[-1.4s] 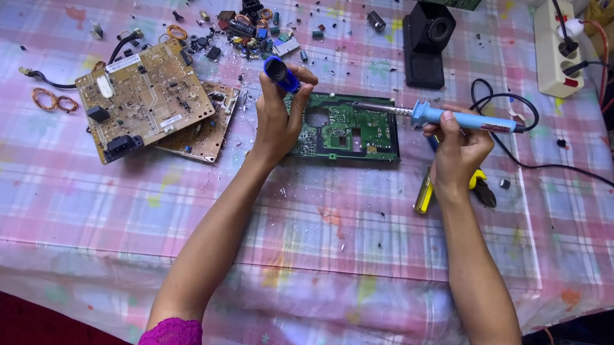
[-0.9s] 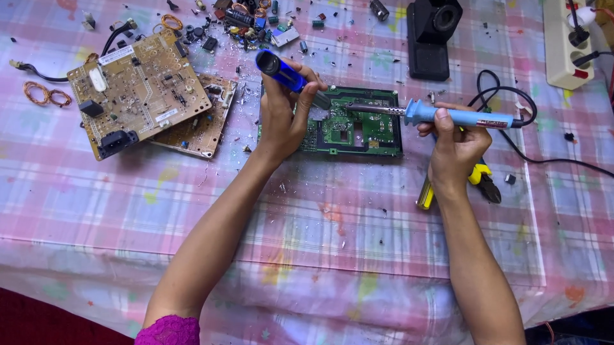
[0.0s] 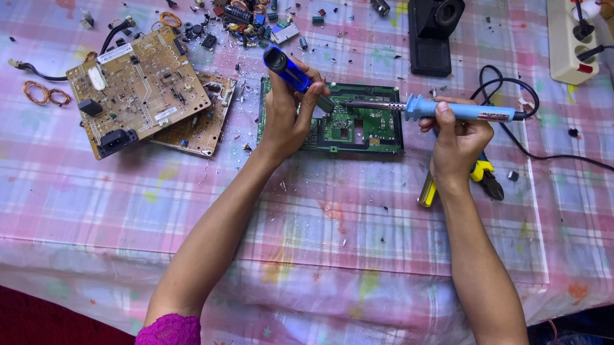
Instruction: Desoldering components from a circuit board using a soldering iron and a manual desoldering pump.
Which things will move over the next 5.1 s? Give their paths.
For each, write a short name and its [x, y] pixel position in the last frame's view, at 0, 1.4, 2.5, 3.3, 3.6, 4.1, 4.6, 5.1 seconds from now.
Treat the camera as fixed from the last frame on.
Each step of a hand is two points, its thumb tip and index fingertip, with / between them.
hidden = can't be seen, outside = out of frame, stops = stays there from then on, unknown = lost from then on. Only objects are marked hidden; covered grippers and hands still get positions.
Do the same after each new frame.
light blue soldering iron: [437, 109] [399, 28] [379, 38] [378, 42] [407, 55] [435, 106] stops
blue desoldering pump: [300, 81] [298, 77] [211, 64] [223, 54] [274, 67] [280, 62] [292, 67] [289, 67]
left hand: [318, 85]/[305, 69] [316, 81]/[306, 67] [167, 47]/[219, 71] [233, 38]/[216, 16] [287, 57]/[279, 43] [301, 55]/[280, 30] [308, 67]/[295, 52] [305, 65]/[294, 50]
right hand: [441, 101]/[437, 103] [388, 20]/[400, 31] [371, 40]/[379, 33] [369, 46]/[372, 43] [398, 47]/[402, 51] [436, 97]/[438, 99] [429, 100]/[430, 97] [431, 99]/[431, 97]

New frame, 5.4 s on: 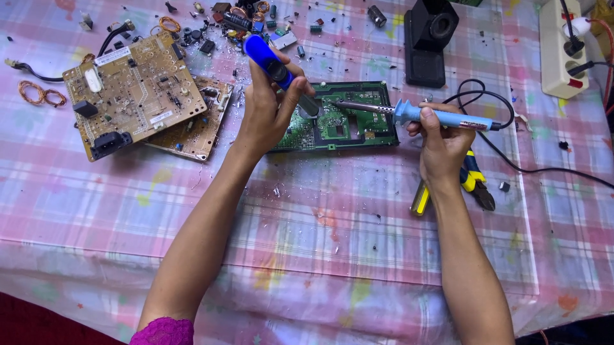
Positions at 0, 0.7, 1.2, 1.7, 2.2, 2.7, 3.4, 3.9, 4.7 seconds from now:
light blue soldering iron: [424, 115] [424, 115] [446, 113] [426, 122] [418, 126] [419, 126] [375, 157] [346, 178] [422, 123]
yellow-handled screwdriver: [422, 191] [422, 191] [433, 184] [441, 179] [423, 153] stops
right hand: [424, 108]/[423, 107] [425, 108]/[423, 106] [444, 109]/[449, 102] [430, 116]/[428, 115] [421, 118]/[420, 120] [423, 117]/[420, 119] [370, 157]/[374, 154] [336, 180]/[338, 175] [427, 114]/[423, 119]

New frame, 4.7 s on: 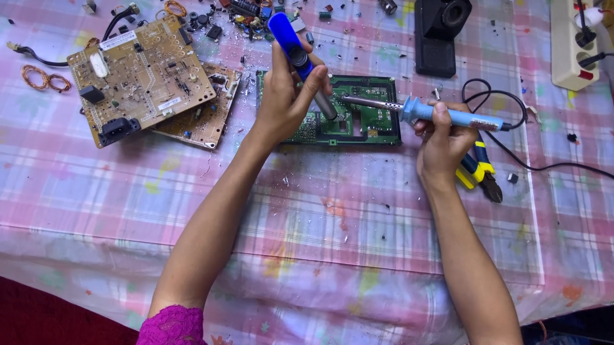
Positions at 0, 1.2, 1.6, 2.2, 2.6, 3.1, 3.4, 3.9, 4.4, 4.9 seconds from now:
light blue soldering iron: [434, 113] [436, 78] [437, 79] [438, 80] [438, 78] [437, 78] [437, 79] [427, 67] [405, 41] [400, 41]
right hand: [439, 104]/[434, 109] [438, 61]/[431, 70] [444, 64]/[436, 74] [444, 63]/[435, 74] [444, 63]/[436, 74] [445, 63]/[437, 74] [444, 61]/[436, 74] [416, 54]/[417, 62] [393, 40]/[396, 44] [385, 39]/[392, 43]

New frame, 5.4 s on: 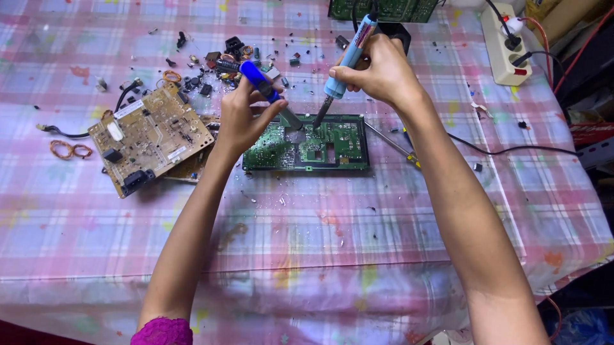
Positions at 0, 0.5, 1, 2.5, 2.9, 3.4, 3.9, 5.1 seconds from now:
light blue soldering iron: [345, 68] [342, 66] [343, 71] [393, 110] [393, 110] [416, 109] [393, 114] [391, 113]
blue desoldering pump: [272, 96] [257, 103] [260, 106] [268, 109] [271, 111] [319, 93] [264, 115] [269, 121]
left hand: [286, 101]/[270, 80] [272, 106]/[252, 91] [274, 109]/[255, 94] [278, 111]/[261, 99] [282, 114]/[265, 101] [325, 103]/[324, 66] [278, 118]/[264, 106] [281, 124]/[268, 113]
right hand: [332, 71]/[341, 75] [329, 68]/[343, 69] [334, 70]/[341, 77] [387, 100]/[387, 106] [386, 101]/[387, 106] [417, 98]/[418, 109] [389, 100]/[387, 108] [388, 100]/[386, 107]

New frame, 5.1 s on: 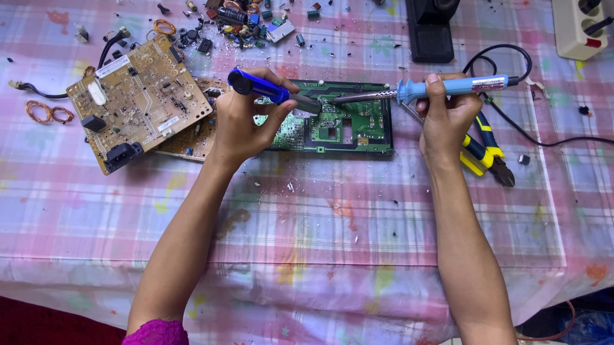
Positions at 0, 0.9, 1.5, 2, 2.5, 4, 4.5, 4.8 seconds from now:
light blue soldering iron: [431, 89] [426, 77] [385, 37] [378, 40] [370, 31] [430, 83] stops
blue desoldering pump: [277, 93] [277, 91] [276, 92] [271, 87] [268, 85] stops
left hand: [293, 98]/[276, 83] [294, 101]/[278, 79] [294, 102]/[278, 79] [289, 95]/[273, 73] [286, 93]/[268, 69] [290, 87]/[272, 70] [288, 87]/[268, 69] [287, 88]/[267, 69]
right hand: [429, 71]/[426, 81] [419, 62]/[422, 73] [371, 27]/[378, 35] [363, 36]/[369, 41] [355, 29]/[367, 16] [428, 66]/[423, 74] [427, 66]/[426, 75] [429, 67]/[426, 77]

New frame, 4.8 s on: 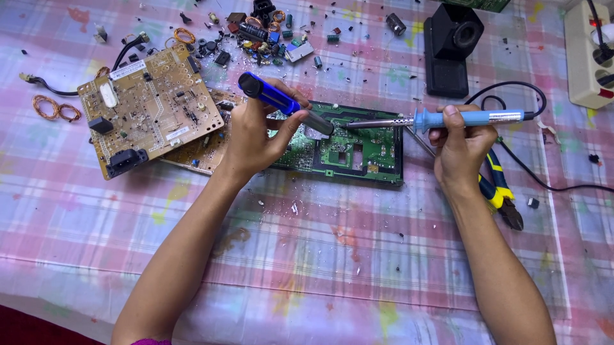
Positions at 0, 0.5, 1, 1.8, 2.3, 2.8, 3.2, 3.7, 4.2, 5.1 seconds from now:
light blue soldering iron: [446, 119] [445, 119] [449, 120] [428, 74] [404, 66] [396, 62] [394, 88] [384, 83] [381, 86] [393, 94]
blue desoldering pump: [289, 105] [289, 105] [289, 105] [291, 107] [290, 107] [290, 106] [291, 108] [290, 109] [289, 109] [231, 94]
left hand: [304, 113]/[286, 93] [304, 112]/[286, 92] [303, 110]/[285, 92] [306, 114]/[289, 88] [306, 115]/[291, 90] [306, 114]/[291, 90] [307, 116]/[292, 90] [305, 115]/[292, 94] [306, 117]/[291, 95] [207, 68]/[238, 75]
right hand: [447, 104]/[442, 113] [447, 102]/[442, 112] [451, 103]/[444, 113] [417, 61]/[416, 70] [388, 62]/[393, 70] [378, 57]/[383, 66] [372, 89]/[378, 91] [362, 85]/[371, 89] [359, 92]/[367, 93] [370, 96]/[376, 97]

